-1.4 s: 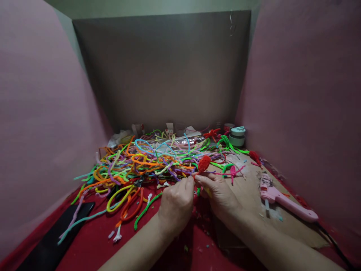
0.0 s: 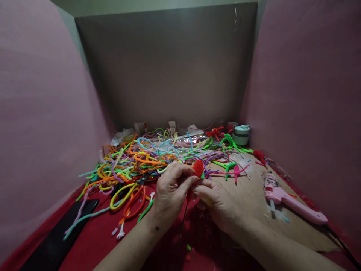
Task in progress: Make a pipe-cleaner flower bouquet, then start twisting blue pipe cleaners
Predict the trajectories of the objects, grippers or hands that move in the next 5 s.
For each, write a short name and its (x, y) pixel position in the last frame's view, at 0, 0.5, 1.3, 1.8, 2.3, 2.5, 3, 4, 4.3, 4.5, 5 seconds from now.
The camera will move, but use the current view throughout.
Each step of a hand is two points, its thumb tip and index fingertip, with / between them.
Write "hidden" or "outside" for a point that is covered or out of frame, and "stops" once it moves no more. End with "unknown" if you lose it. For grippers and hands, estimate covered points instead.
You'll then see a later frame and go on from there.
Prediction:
red pipe-cleaner flower with stem: (197, 170) (197, 172) (196, 172) (206, 164) (207, 166) (207, 165) (206, 163) (204, 166) (203, 165) (202, 163) (204, 165)
small roll of clear tape: (206, 201) (205, 201) (202, 199) hidden hidden hidden hidden hidden (205, 193) stops
left hand: (194, 177)/(194, 178) (188, 173)/(189, 178) (189, 173)/(189, 181) (199, 186)/(195, 180) (193, 184)/(196, 189) (194, 183)/(197, 189) (198, 181)/(199, 187) (195, 188)/(199, 190) (197, 183)/(196, 195) (195, 184)/(196, 192) (196, 186)/(200, 195)
right hand: (193, 193)/(193, 194) (192, 189)/(191, 190) (193, 189)/(193, 190) (199, 176)/(195, 176) (197, 179)/(194, 177) (197, 179)/(193, 177) (197, 180)/(189, 174) (196, 179)/(192, 178) (196, 182)/(192, 181) (199, 183)/(193, 178) (198, 182)/(194, 178)

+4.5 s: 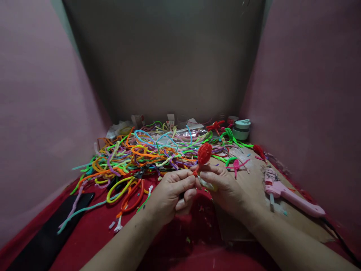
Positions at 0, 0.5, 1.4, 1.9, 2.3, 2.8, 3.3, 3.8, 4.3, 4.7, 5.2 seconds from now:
left hand: (197, 177)/(197, 186) (198, 179)/(202, 189) (196, 174)/(193, 185) (196, 177)/(200, 184) (194, 182)/(197, 183) (199, 176)/(195, 189) (195, 175)/(199, 182) (199, 182)/(199, 188) (197, 176)/(193, 190) (196, 178)/(199, 181) (193, 184)/(195, 190)

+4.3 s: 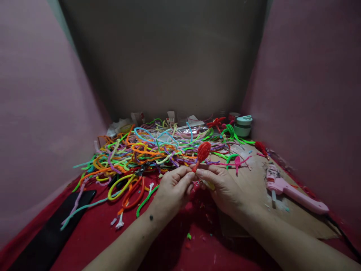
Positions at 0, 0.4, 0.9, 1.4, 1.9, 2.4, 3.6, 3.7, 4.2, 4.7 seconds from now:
red pipe-cleaner flower with stem: (203, 153) (205, 154) (207, 157) (206, 155) (208, 158) (206, 154) (197, 160) (196, 161) (205, 154) (209, 156)
left hand: (197, 174)/(193, 187) (196, 175)/(199, 178) (193, 181)/(196, 187) (194, 173)/(195, 183) (194, 179)/(195, 183) (195, 173)/(192, 185) (190, 177)/(192, 180) (189, 177)/(191, 181) (181, 170)/(185, 167) (194, 177)/(197, 180)
right hand: (197, 173)/(191, 168) (198, 173)/(192, 172) (197, 173)/(194, 171) (198, 172)/(192, 173) (198, 172)/(192, 170) (197, 173)/(190, 167) (191, 181)/(185, 176) (191, 183)/(185, 177) (198, 170)/(195, 168) (198, 171)/(194, 169)

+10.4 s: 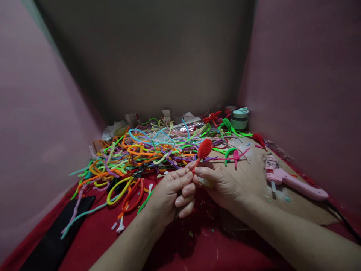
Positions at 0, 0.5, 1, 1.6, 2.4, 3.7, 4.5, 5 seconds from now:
red pipe-cleaner flower with stem: (204, 150) (202, 152) (199, 153) (197, 152) (182, 173) (184, 171) (184, 170) (201, 149)
left hand: (193, 174)/(197, 181) (196, 174)/(196, 180) (194, 173)/(191, 186) (192, 172)/(193, 182) (183, 163)/(184, 163) (178, 161)/(179, 161) (182, 171)/(185, 170) (196, 176)/(191, 174)
right hand: (196, 172)/(194, 174) (195, 172)/(188, 172) (191, 171)/(190, 171) (192, 168)/(191, 173) (181, 201)/(187, 204) (183, 196)/(189, 200) (183, 197)/(188, 200) (193, 167)/(193, 170)

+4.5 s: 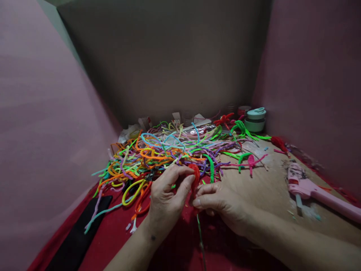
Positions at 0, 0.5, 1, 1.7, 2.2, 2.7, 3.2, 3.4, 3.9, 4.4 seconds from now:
red pipe-cleaner flower with stem: (194, 178) (213, 156) (216, 160) (211, 155) (214, 154) (213, 158) stops
left hand: (192, 179)/(196, 177) (207, 184)/(201, 181) (203, 187)/(208, 187) (204, 181)/(205, 186) (205, 181)/(207, 189) (197, 184)/(203, 181) (199, 179)/(200, 189) (200, 178)/(200, 187) (202, 183)/(204, 191) (201, 180)/(201, 193)
right hand: (194, 206)/(199, 209) (204, 175)/(204, 177) (204, 177)/(205, 179) (204, 181)/(201, 181) (205, 177)/(200, 174) (202, 179)/(198, 175) (203, 178)/(196, 174) (203, 180)/(197, 174) stops

